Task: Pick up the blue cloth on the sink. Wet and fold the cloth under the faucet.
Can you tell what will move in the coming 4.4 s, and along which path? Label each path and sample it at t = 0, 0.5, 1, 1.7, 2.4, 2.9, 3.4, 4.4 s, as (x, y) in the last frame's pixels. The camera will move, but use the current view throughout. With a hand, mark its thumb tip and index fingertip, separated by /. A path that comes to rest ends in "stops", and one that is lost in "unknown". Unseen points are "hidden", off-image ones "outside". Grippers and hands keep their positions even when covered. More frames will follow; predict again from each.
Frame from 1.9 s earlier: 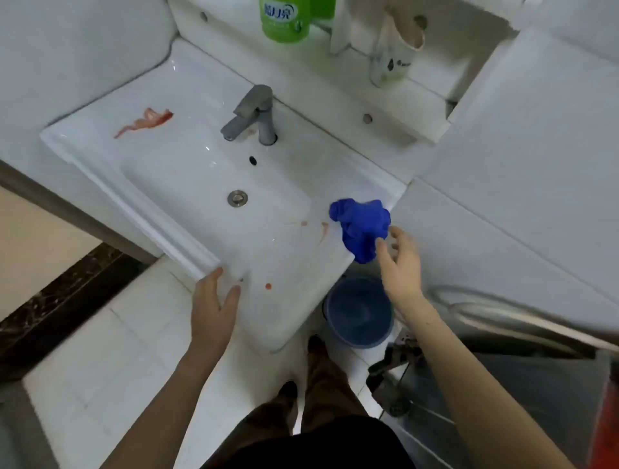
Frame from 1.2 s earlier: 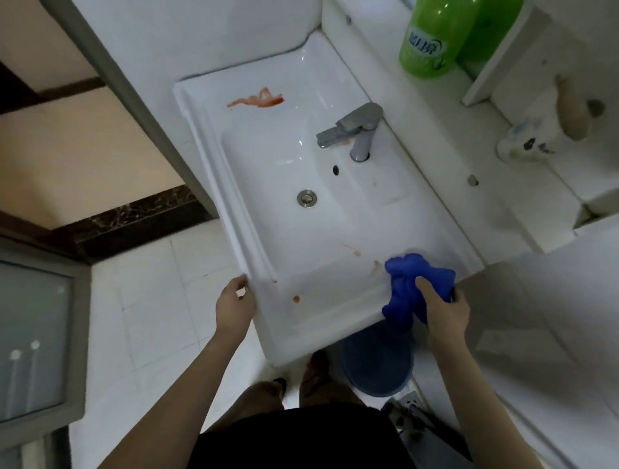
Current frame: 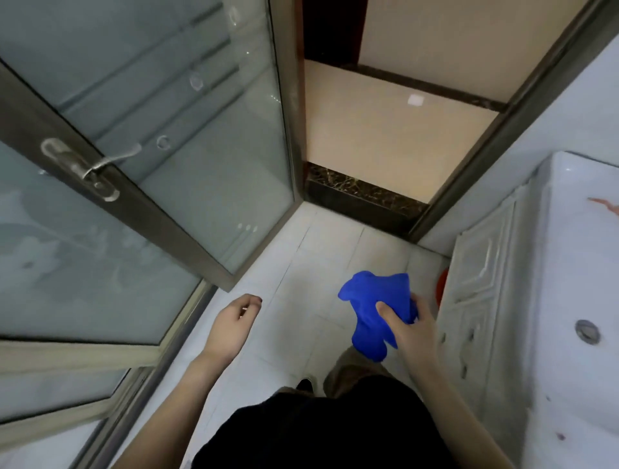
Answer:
blue cloth: (377, 308) (392, 195) (433, 136) (488, 172) outside outside (588, 320) (609, 348)
left hand: (257, 306)/(267, 308) (298, 188)/(304, 196) (363, 118)/(368, 120) (472, 132)/(468, 137) (612, 208)/(606, 215) outside (578, 277)/(588, 287) (591, 292)/(589, 295)
right hand: (380, 305)/(394, 294) (395, 184)/(406, 181) (438, 125)/(450, 130) (491, 171)/(499, 183) outside outside (593, 324)/(594, 345) outside

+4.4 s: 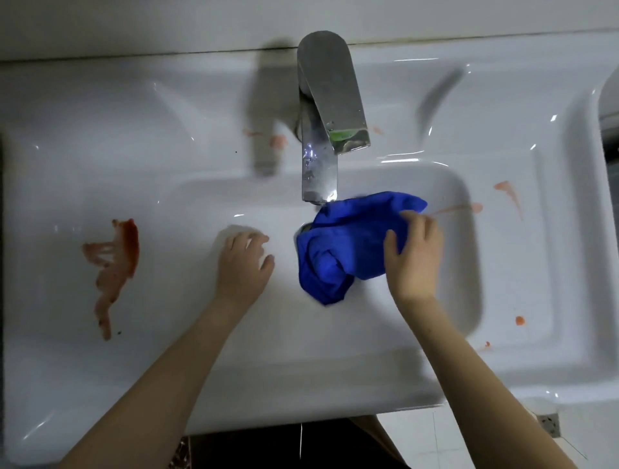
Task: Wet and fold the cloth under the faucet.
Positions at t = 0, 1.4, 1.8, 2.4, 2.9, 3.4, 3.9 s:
blue cloth: (350, 242) (325, 251) (323, 252) (322, 253) (309, 258) (310, 254) (304, 254)
left hand: (267, 256)/(264, 245) (260, 242)/(254, 246) (269, 271)/(259, 244) (275, 258)/(267, 256) (256, 251)/(252, 247) (258, 253)/(260, 253) (241, 271)/(231, 255)
right hand: (393, 235)/(401, 217) (331, 250)/(342, 229) (325, 260)/(329, 232) (324, 258)/(327, 235) (323, 259)/(327, 233) (329, 253)/(327, 226) (329, 254)/(324, 227)

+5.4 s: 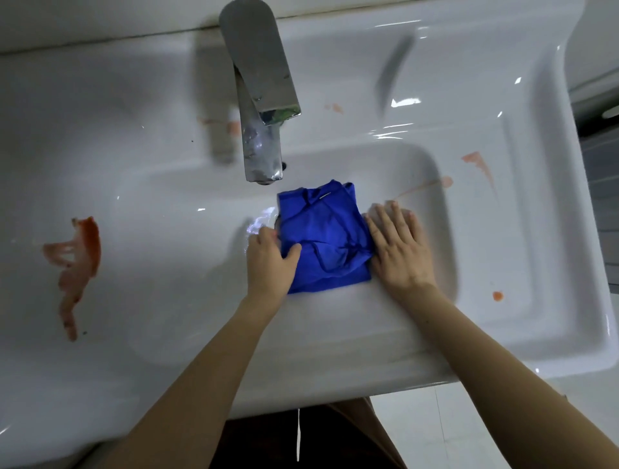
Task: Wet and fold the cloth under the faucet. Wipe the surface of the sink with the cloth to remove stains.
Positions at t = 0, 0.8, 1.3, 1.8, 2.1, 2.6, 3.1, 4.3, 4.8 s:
blue cloth: (323, 238) (293, 241) (297, 258) (296, 271) (290, 239) (295, 238) (279, 242) (39, 184) (57, 245)
left hand: (294, 245)/(279, 240) (270, 212)/(257, 206) (270, 271)/(281, 265) (274, 262)/(265, 245) (269, 233)/(258, 217) (272, 237)/(277, 220) (215, 250)/(211, 231) (48, 417)/(54, 411) (40, 420)/(55, 411)
right hand: (373, 247)/(375, 216) (352, 238)/(350, 212) (353, 238)/(350, 212) (353, 238)/(350, 214) (355, 237)/(349, 213) (356, 237)/(349, 212) (287, 217)/(291, 191) (40, 185)/(73, 168) (53, 244)/(57, 213)

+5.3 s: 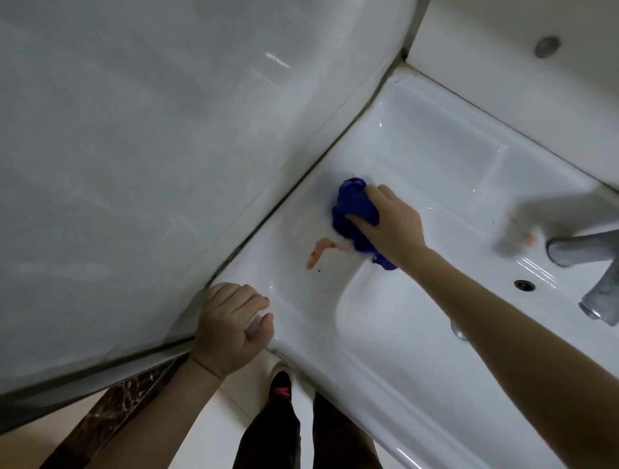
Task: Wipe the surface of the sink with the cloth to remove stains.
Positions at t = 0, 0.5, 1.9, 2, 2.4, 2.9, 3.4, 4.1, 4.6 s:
blue cloth: (358, 218) (359, 218) (323, 271) (362, 203) (346, 225) (354, 216) (314, 328) (387, 420) (431, 455)
left hand: (267, 305)/(265, 303) (267, 304)/(265, 302) (264, 303)/(257, 316) (263, 302)/(256, 315) (266, 304)/(259, 313) (265, 304)/(261, 311) (263, 304)/(258, 315) stops
right hand: (352, 211)/(363, 197) (352, 213)/(360, 205) (314, 264)/(328, 246) (355, 192)/(376, 179) (337, 220)/(352, 203) (345, 212)/(360, 195) (303, 329)/(316, 322) (378, 395)/(390, 412) (424, 428)/(433, 456)

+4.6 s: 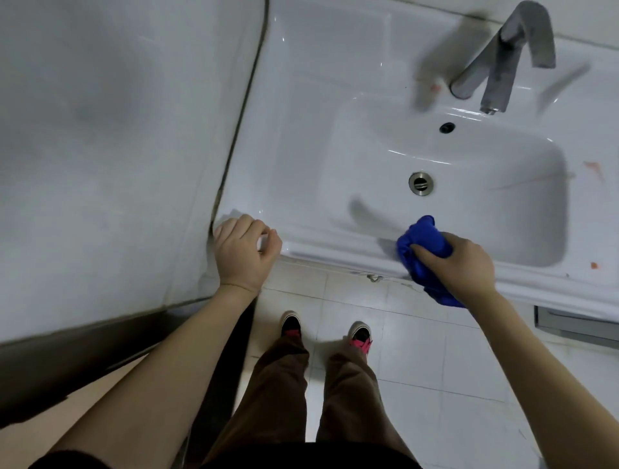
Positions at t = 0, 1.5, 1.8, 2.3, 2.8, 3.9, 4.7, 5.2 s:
blue cloth: (427, 257) (392, 249) (517, 272) (533, 276) (513, 273) (527, 280) outside outside
left hand: (264, 230)/(263, 238) (364, 261)/(350, 253) (368, 260)/(354, 251) (365, 262)/(353, 252) (367, 262)/(354, 253) (481, 288)/(465, 278) stops
right hand: (417, 246)/(430, 261) (381, 245)/(397, 255) (506, 260)/(519, 277) (529, 267)/(535, 283) (503, 264)/(518, 280) (523, 274)/(532, 282) outside outside

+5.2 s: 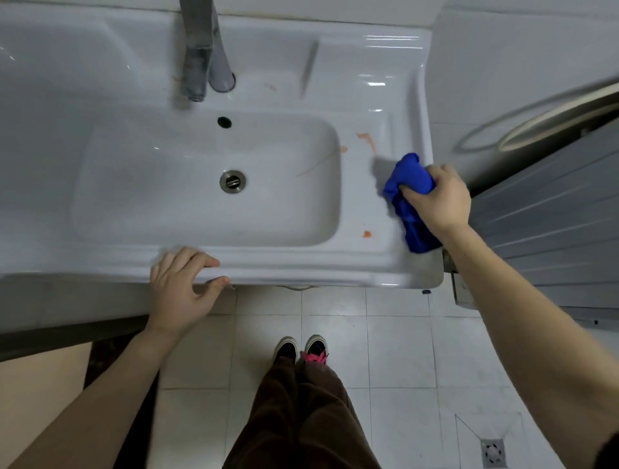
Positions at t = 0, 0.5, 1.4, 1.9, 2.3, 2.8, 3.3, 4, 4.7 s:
blue cloth: (411, 198) (377, 256) (384, 253) (370, 232) (340, 235) (354, 262) (337, 272) (408, 264) (421, 230)
left hand: (226, 275)/(216, 270) (227, 277)/(217, 270) (227, 277)/(216, 271) (226, 278)/(218, 272) (235, 271)/(216, 270) (233, 275)/(216, 271) (231, 277)/(215, 273) (232, 276)/(216, 273) (376, 270)/(360, 273)
right hand: (404, 189)/(418, 194) (368, 244)/(381, 251) (380, 240)/(390, 251) (363, 222)/(377, 219) (330, 236)/(333, 221) (341, 260)/(355, 261) (331, 269)/(353, 276) (402, 256)/(416, 264) (411, 214)/(424, 213)

